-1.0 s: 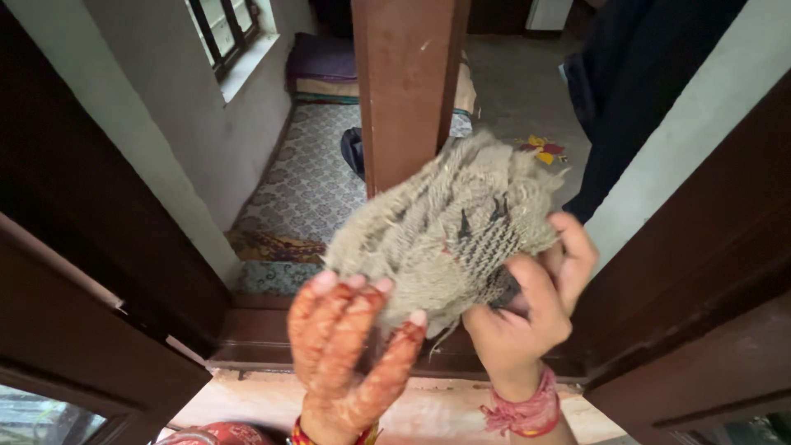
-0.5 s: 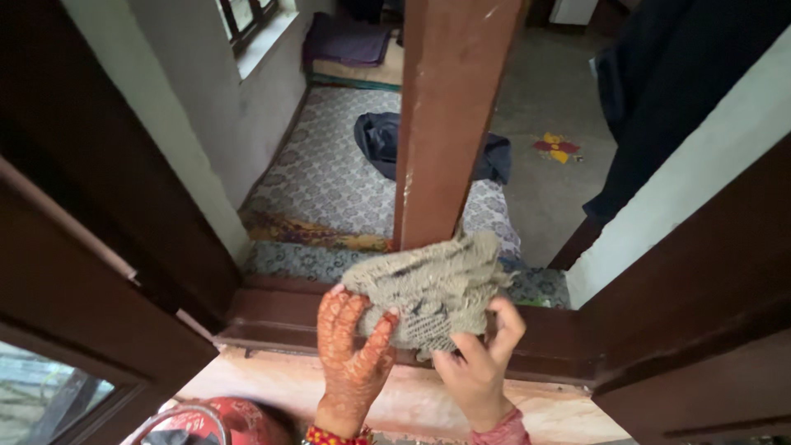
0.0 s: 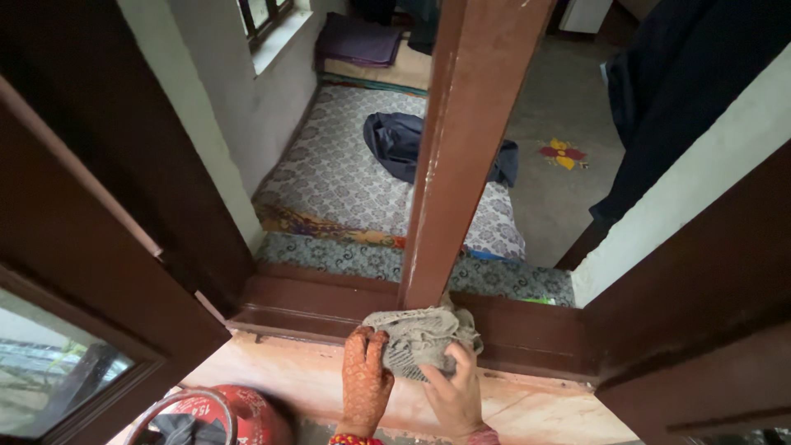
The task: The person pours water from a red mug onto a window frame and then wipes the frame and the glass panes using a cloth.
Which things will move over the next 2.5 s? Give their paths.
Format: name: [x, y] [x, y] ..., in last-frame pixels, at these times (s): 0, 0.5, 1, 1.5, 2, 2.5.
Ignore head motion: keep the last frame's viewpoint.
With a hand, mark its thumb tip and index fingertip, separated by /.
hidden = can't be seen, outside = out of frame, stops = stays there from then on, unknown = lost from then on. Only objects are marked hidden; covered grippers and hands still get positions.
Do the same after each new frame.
grey-beige cleaning cloth: [420, 340] [429, 309] [465, 208] [431, 294] [419, 342] [417, 336]
left hand: [380, 371]/[383, 335] [386, 344]/[379, 312] [392, 274]/[387, 214] [400, 330]/[384, 282] [391, 369]/[375, 330] [392, 358]/[379, 329]
right hand: [430, 382]/[423, 363] [436, 350]/[427, 339] [491, 255]/[539, 241] [450, 328]/[475, 316] [444, 372]/[448, 352] [444, 367]/[448, 338]

